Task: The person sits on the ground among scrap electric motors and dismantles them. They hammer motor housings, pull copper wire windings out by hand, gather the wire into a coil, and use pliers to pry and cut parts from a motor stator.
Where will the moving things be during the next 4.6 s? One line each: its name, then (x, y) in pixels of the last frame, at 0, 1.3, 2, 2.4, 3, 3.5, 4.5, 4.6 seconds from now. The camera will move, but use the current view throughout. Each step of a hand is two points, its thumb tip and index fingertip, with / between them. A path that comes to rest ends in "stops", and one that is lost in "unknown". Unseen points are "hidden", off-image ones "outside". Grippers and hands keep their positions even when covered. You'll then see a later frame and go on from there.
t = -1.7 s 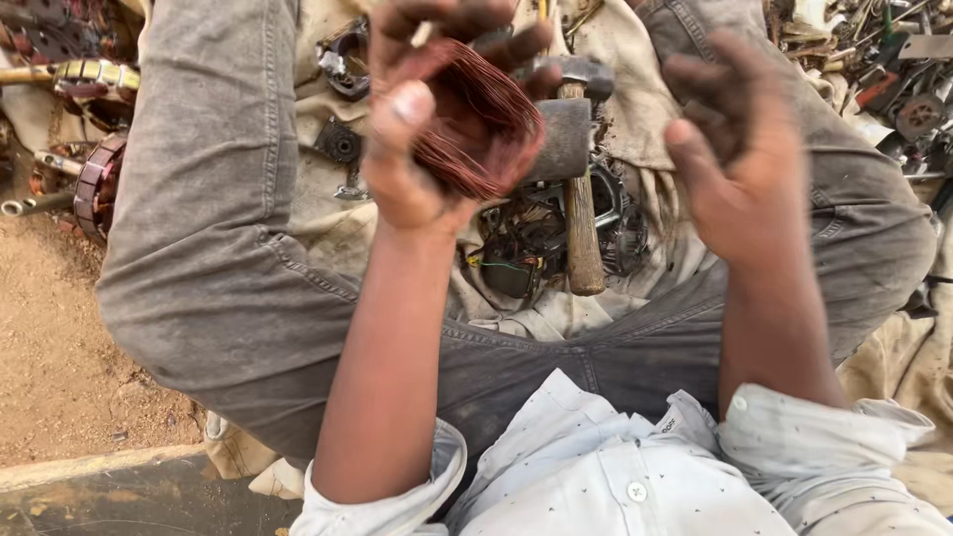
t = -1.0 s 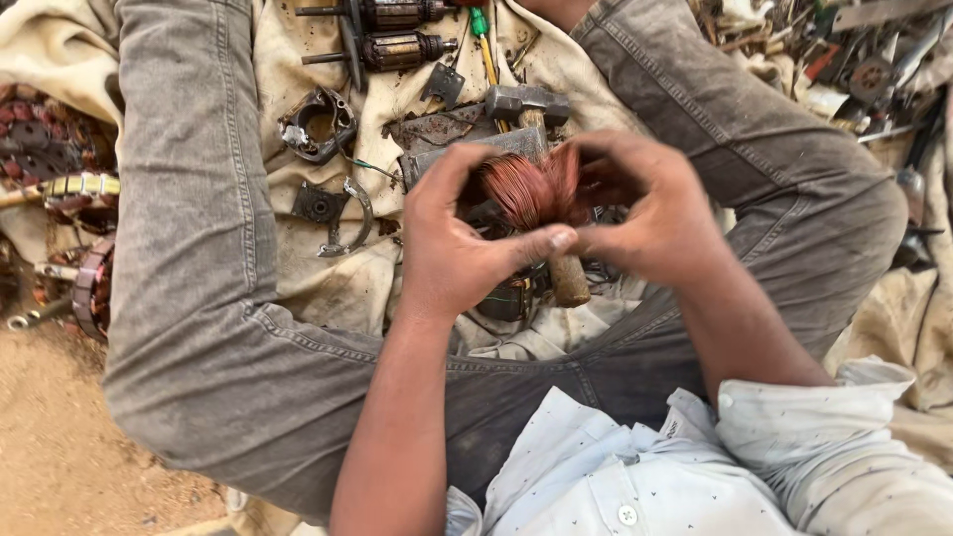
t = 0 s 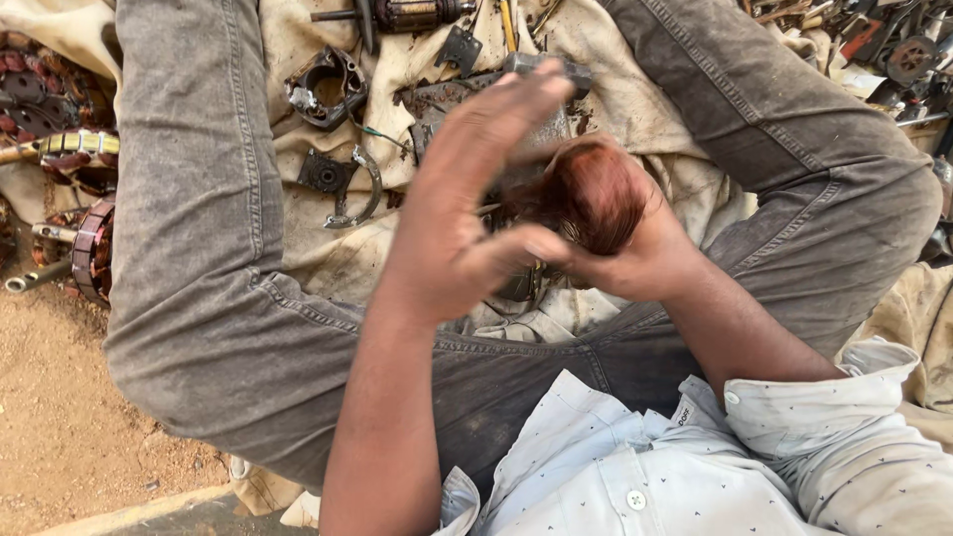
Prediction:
large copper wire coil: (584, 197) (681, 84) (714, 87) (632, 74) (551, 271) (562, 249) (641, 145) (645, 78)
left hand: (569, 265)/(555, 94) (547, 178)/(525, 60) (615, 192)/(581, 189) (512, 167)/(498, 180) (473, 86)/(441, 130) (573, 220)/(524, 217) (550, 173)/(555, 179) (564, 178)/(555, 173)
right hand: (549, 262)/(555, 160) (662, 52)/(626, 95) (729, 31)/(697, 100) (599, 128)/(612, 39) (586, 209)/(561, 226) (566, 210)/(588, 229) (743, 132)/(612, 129) (696, 103)/(675, 76)

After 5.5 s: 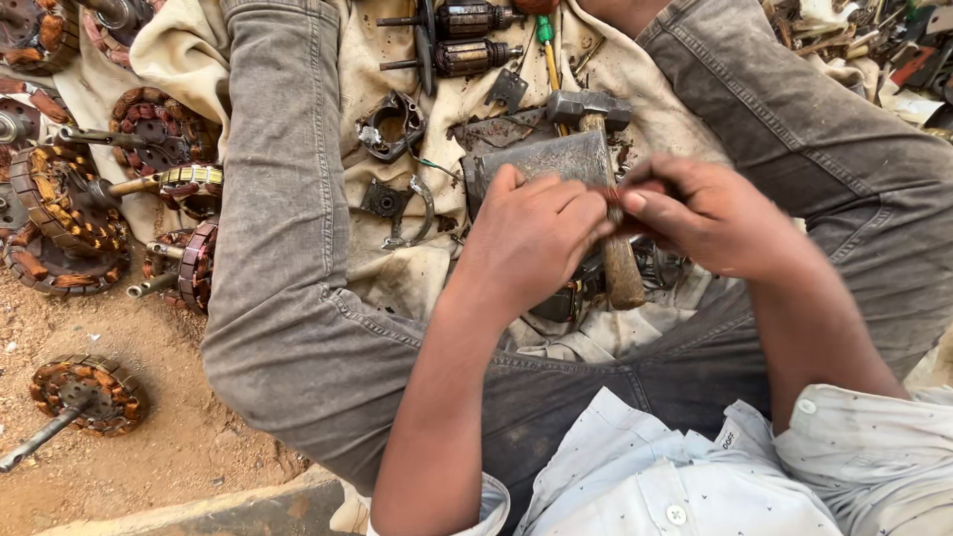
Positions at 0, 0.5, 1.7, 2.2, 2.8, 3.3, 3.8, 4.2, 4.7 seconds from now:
large copper wire coil: (615, 205) (623, 177) (586, 184) hidden hidden hidden hidden hidden hidden
small copper wire coil: (536, 4) (536, 4) (536, 4) (536, 4) outside (614, 206) (585, 215) (600, 220) (600, 208)
left hand: (606, 226)/(590, 220) (574, 177)/(560, 121) (351, 120)/(418, 83) (364, 94)/(416, 86) (384, 80)/(421, 80) (615, 262)/(581, 149) (580, 208)/(584, 173) (603, 173)/(590, 168) (626, 185)/(598, 176)
right hand: (631, 196)/(620, 203) (678, 124)/(600, 154) (620, 199)/(632, 198) outside (491, 9)/outside (656, 206)/(641, 166) (583, 239)/(580, 207) (594, 217)/(606, 184) (656, 181)/(660, 187)

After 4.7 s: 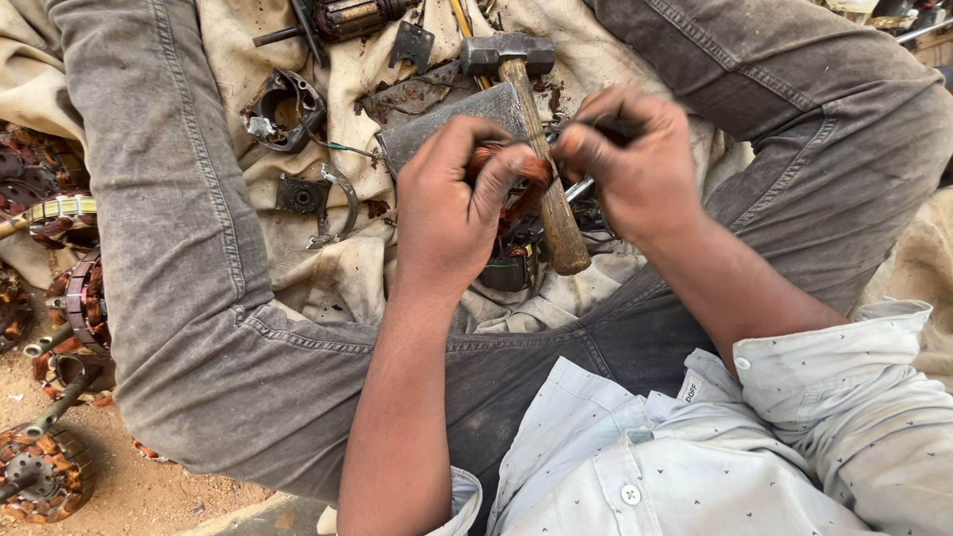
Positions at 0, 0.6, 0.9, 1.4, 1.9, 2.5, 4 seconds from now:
small copper wire coil: (509, 179) (367, 156) (277, 164) (224, 185) (167, 216) (154, 217) (254, 232)
wooden-handled hammer: (536, 149) (536, 149) (536, 149) (536, 149) (536, 149) (536, 149) (680, 186)
black-sleeved lead wire: hidden hidden (285, 50) (221, 96) (186, 132) hidden hidden
thin sleeved copper strand: (563, 131) (630, 84) (628, 65) (586, 119) (580, 79) hidden (452, 128)
left hand: (527, 152)/(502, 143) (363, 114)/(357, 133) (210, 105)/(228, 127) (181, 130)/(186, 162) (147, 173)/(131, 206) (123, 160)/(115, 205) (275, 180)/(253, 213)
right hand: (565, 139)/(574, 142) (709, 10)/(711, 27) (682, 17)/(698, 38) (620, 65)/(608, 58) (660, 21)/(617, 52) (640, 43)/(614, 88) (703, 140)/(623, 118)

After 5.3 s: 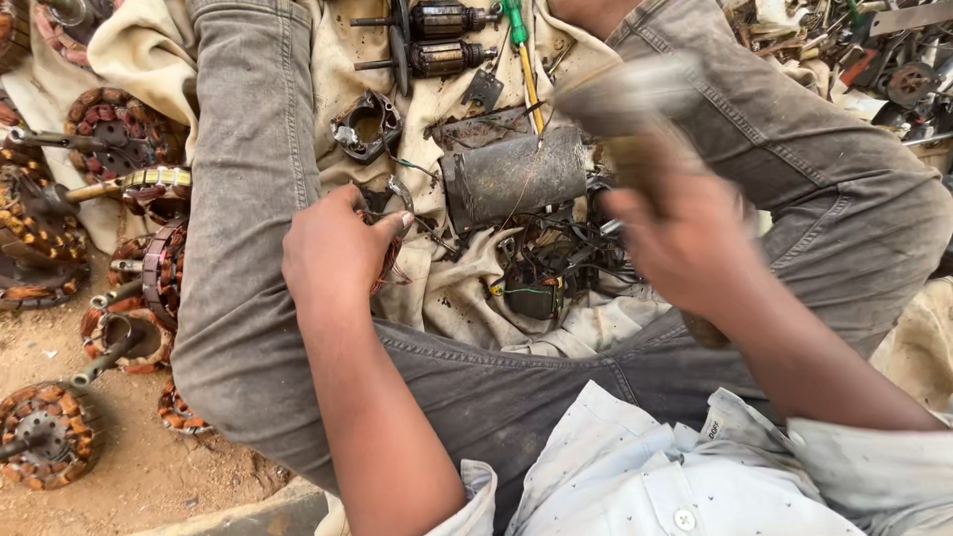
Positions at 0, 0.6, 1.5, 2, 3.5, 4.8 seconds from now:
small copper wire coil: (380, 238) (382, 267) (393, 235) (326, 203) (381, 261) (390, 255)
wooden-handled hammer: (658, 179) (616, 207) (807, 224) (695, 235) (681, 163) (631, 207)
thin sleeved copper strand: (536, 134) (536, 134) (536, 134) (536, 134) (536, 134) (524, 206)
left hand: (407, 222)/(363, 220) (412, 235)/(365, 226) (401, 210)/(362, 218) (324, 151)/(281, 179) (401, 231)/(354, 225) (461, 261)/(453, 231)
right hand: (616, 197)/(632, 130) (601, 217)/(615, 137) (781, 245)/(774, 190) (683, 241)/(681, 168) (650, 187)/(682, 94) (641, 188)/(643, 129)

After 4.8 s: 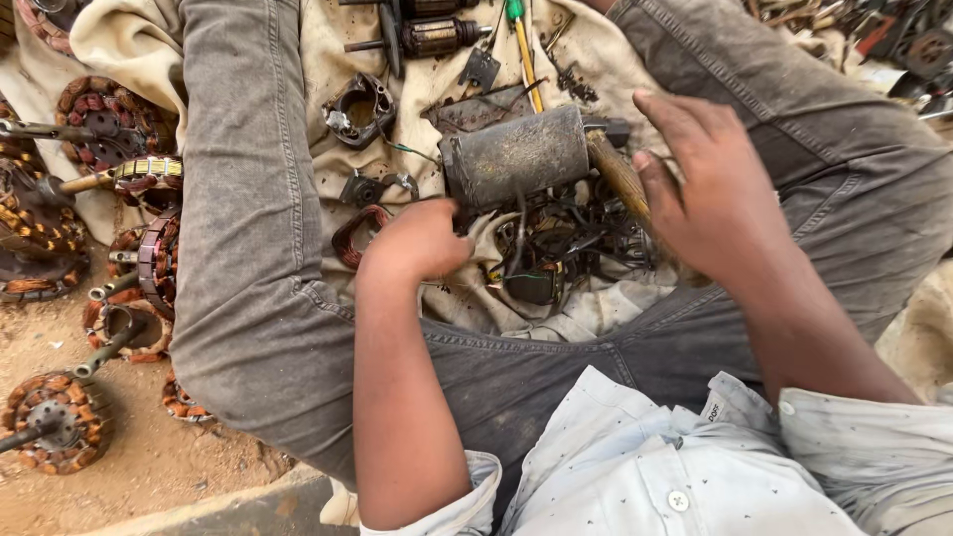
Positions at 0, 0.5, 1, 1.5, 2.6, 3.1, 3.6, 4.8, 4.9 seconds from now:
small copper wire coil: (362, 237) (362, 237) (362, 237) (362, 237) hidden (455, 225) (533, 199) (473, 243) (436, 208)
black-sleeved lead wire: hidden hidden hidden hidden hidden hidden hidden (693, 143) (705, 125)
thin sleeved copper strand: (518, 186) (503, 234) (518, 216) (491, 248) hidden (592, 139) (690, 113) hidden hidden
left hand: (458, 243)/(450, 212) (491, 217)/(482, 235) (503, 203)/(480, 191) (487, 181)/(457, 177) (440, 261)/(442, 201) (456, 159)/(452, 161) (554, 260)/(493, 144) (368, 170)/(473, 188) (335, 171)/(431, 176)
right hand: (639, 166)/(641, 104) (523, 264)/(509, 242) (548, 240)/(543, 224) (528, 262)/(519, 252) (413, 275)/(407, 244) (529, 208)/(508, 230) (657, 185)/(603, 221) (734, 111)/(711, 125) (756, 104)/(732, 118)

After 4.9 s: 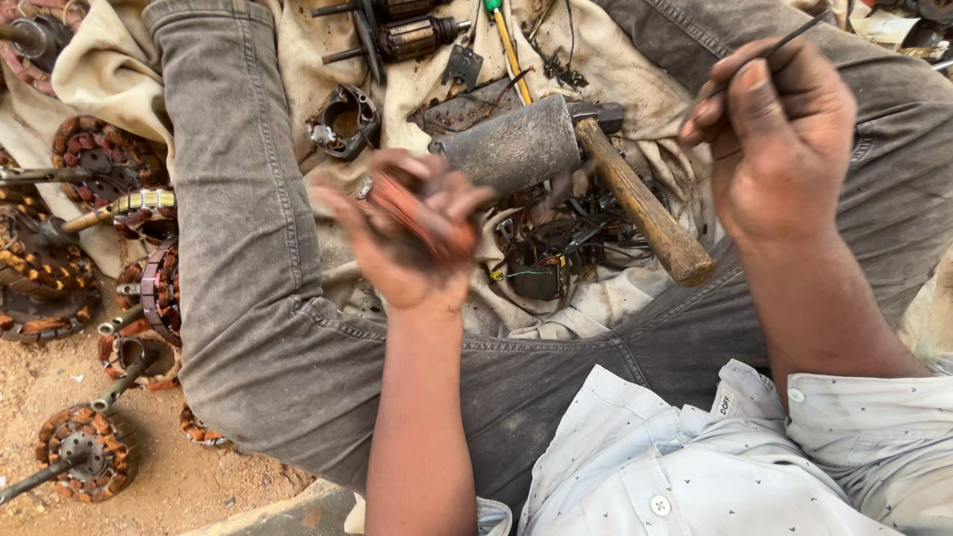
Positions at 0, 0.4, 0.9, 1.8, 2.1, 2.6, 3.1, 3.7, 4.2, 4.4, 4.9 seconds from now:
small copper wire coil: (421, 216) (394, 182) (397, 179) (402, 197) (399, 192) (400, 191) (403, 189) (406, 188) stops
wooden-handled hammer: (628, 188) (628, 188) (639, 193) (583, 216) (664, 187) (711, 182) (717, 183) (745, 192) (720, 194) (602, 203) (594, 218)
black-sleeved lead wire: (688, 107) (603, 95) (563, 76) (563, 76) (563, 76) (563, 76) (563, 76) (563, 76) (563, 76) hidden hidden
left hand: (312, 188)/(414, 183) (361, 127)/(365, 157) (353, 127)/(364, 161) (371, 147)/(376, 179) (362, 136)/(370, 170) (363, 140)/(371, 173) (369, 137)/(374, 172) (371, 138)/(379, 165) (377, 133)/(384, 164) stops
right hand: (754, 72)/(729, 90) (650, 64)/(636, 65) (610, 194)/(620, 86) (557, 212)/(565, 92) (647, 225)/(663, 124) (688, 207)/(675, 124) (705, 220)/(716, 103) (698, 235)/(672, 153) (717, 204)/(732, 114) (599, 201)/(602, 128) (588, 197)/(602, 120)

